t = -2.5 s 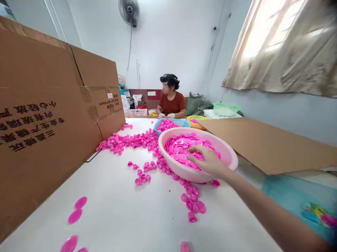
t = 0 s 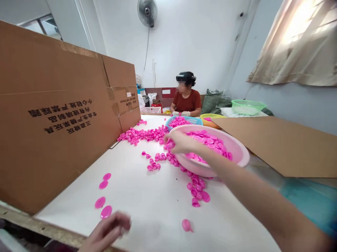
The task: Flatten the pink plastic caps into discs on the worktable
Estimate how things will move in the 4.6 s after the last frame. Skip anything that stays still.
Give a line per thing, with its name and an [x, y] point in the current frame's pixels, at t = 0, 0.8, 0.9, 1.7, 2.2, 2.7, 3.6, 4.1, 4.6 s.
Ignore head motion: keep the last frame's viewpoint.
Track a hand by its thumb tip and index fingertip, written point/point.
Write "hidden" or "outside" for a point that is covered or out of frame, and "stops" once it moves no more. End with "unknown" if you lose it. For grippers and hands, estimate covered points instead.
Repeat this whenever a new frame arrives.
pink plastic basin: [209, 150] [209, 150] [209, 150] [206, 145] [199, 139] [201, 141] stops
handful of pink discs: [170, 146] [131, 206] [133, 205] [121, 211] stops
bunch of small pink caps: [154, 162] [154, 162] [154, 162] [154, 164] [168, 166] [186, 178] [194, 178] stops
pink plastic disc: hidden hidden hidden hidden hidden hidden [141, 196] [141, 190] [164, 205]
left hand: [125, 222]/[123, 202] [139, 207]/[126, 184] [141, 207]/[129, 185] [152, 160]/[142, 149] [174, 161]/[168, 150] [188, 172]/[183, 159] [143, 197]/[143, 198] [144, 192]/[144, 190] [165, 196]/[162, 197]
right hand: [173, 153]/[166, 146] [133, 211]/[122, 197] [143, 201]/[134, 189] [208, 154]/[212, 155] [195, 151]/[194, 147] [192, 183]/[193, 171] [176, 192]/[169, 191] [166, 199]/[162, 200] [164, 198]/[163, 200]

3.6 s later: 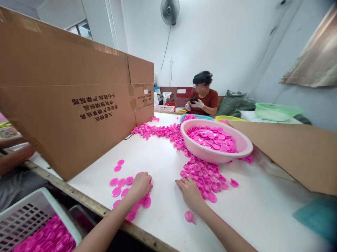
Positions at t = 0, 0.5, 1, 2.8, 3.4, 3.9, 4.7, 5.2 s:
pink plastic disc: [150, 182] [150, 176] [170, 193] hidden hidden hidden hidden hidden
pink plastic disc: hidden hidden hidden [139, 173] [143, 172] [170, 185] [170, 191] [156, 188]
small pink cap: hidden hidden hidden [185, 177] [172, 186] [171, 189] [171, 193] [156, 191]
left hand: [151, 183]/[151, 184] [153, 178]/[153, 178] [172, 185]/[169, 187] [83, 200]/[79, 203] [143, 172]/[143, 174] [169, 181]/[169, 185] [169, 176]/[169, 175] [157, 172]/[159, 175]
right hand: [182, 184]/[175, 183] [172, 188]/[168, 189] [171, 187]/[169, 189] [186, 177]/[185, 174] [175, 188]/[170, 186] [174, 190]/[170, 184] [168, 186]/[171, 186] [165, 181]/[164, 185]

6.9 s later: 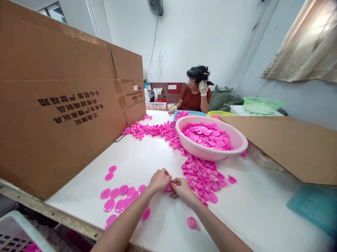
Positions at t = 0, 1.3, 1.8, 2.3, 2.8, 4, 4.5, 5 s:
pink plastic disc: hidden [142, 189] [151, 183] [171, 188] [174, 194] hidden hidden hidden
small pink cap: hidden [184, 168] [173, 189] [172, 190] [174, 195] hidden hidden hidden
pink plastic disc: [109, 176] [109, 176] [109, 176] [109, 176] [109, 176] [109, 176] [110, 173] [149, 173]
small pink cap: hidden hidden hidden hidden hidden [182, 168] [182, 168] [170, 181]
right hand: [170, 183]/[171, 184] [185, 172]/[185, 171] [175, 190]/[171, 185] [174, 186]/[173, 189] [175, 192]/[175, 189] [188, 169]/[185, 164] [187, 176]/[182, 170] [177, 184]/[170, 176]

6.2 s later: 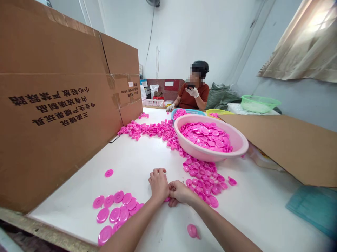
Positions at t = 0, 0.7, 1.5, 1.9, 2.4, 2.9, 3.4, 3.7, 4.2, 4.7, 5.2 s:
pink plastic disc: [167, 198] [165, 191] [154, 201] hidden hidden hidden hidden hidden hidden hidden hidden
small pink cap: [168, 200] [166, 199] [153, 214] hidden hidden hidden hidden hidden hidden hidden hidden
pink plastic disc: [109, 173] [109, 173] [109, 173] [109, 173] [112, 171] [169, 192] [169, 196] [170, 199] [159, 201] hidden hidden
small pink cap: hidden hidden hidden [186, 165] [171, 195] [169, 195] [169, 199] [171, 200] [159, 203] hidden hidden
pink plastic disc: hidden hidden hidden hidden hidden hidden hidden [98, 202] [98, 202] [98, 202] [110, 189]
left hand: [164, 175]/[165, 172] [161, 176]/[162, 189] [150, 186]/[148, 200] unknown
right hand: [166, 194]/[167, 193] [165, 190]/[166, 188] [154, 205]/[152, 196] [187, 169]/[186, 164] [174, 194]/[168, 184] [173, 186]/[169, 186] [167, 195]/[169, 194] [169, 198]/[171, 194] [166, 193]/[166, 187] [181, 164]/[181, 163] [170, 196]/[161, 192]

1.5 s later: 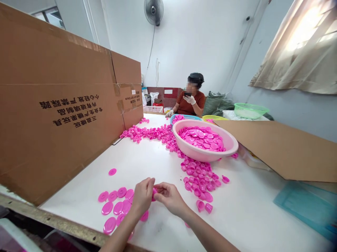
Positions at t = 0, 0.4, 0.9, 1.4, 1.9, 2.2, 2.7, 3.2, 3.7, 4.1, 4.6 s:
pink plastic disc: [112, 172] [112, 172] [116, 169] [167, 187] [168, 192] [169, 194] [159, 193] hidden hidden hidden hidden
small pink cap: hidden [183, 165] [170, 190] [168, 190] [168, 194] [169, 195] [159, 196] hidden hidden hidden hidden
pink plastic disc: hidden hidden hidden hidden hidden [103, 196] [103, 196] [103, 196] [114, 185] [147, 158] [164, 185]
small pink cap: hidden hidden hidden hidden hidden hidden hidden hidden [158, 191] [152, 193] [165, 188]
right hand: [154, 194]/[152, 188] [184, 168]/[183, 164] [172, 188]/[167, 180] [171, 181]/[167, 182] [166, 190]/[167, 190] [168, 193]/[170, 189] [164, 187]/[165, 182] [179, 164]/[179, 163] [169, 191]/[161, 187] [157, 198]/[149, 191] [167, 189]/[165, 179]

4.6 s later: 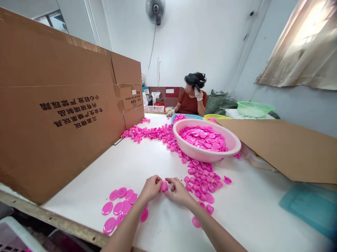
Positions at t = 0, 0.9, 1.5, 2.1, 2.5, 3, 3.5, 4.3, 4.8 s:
pink plastic disc: [164, 185] [167, 192] hidden hidden hidden hidden hidden hidden hidden
pink plastic disc: hidden hidden [114, 194] [113, 194] [126, 187] [124, 184] [156, 183] [163, 190] [159, 192]
small pink cap: hidden hidden hidden [173, 186] [163, 189] [163, 189] [163, 189] [163, 192] [159, 194]
left hand: [161, 181]/[163, 183] [163, 175]/[164, 172] [144, 176]/[142, 185] [112, 194]/[114, 193] [125, 186]/[125, 187] [124, 182]/[126, 181] [152, 179]/[154, 180] [161, 175]/[163, 171] [159, 175]/[159, 182]
right hand: [167, 190]/[165, 180] [164, 187]/[166, 185] [166, 179]/[163, 187] [178, 184]/[174, 186] [170, 186]/[166, 183] [172, 188]/[168, 188] [168, 180]/[164, 180] [163, 189]/[164, 184] [159, 187]/[158, 188]

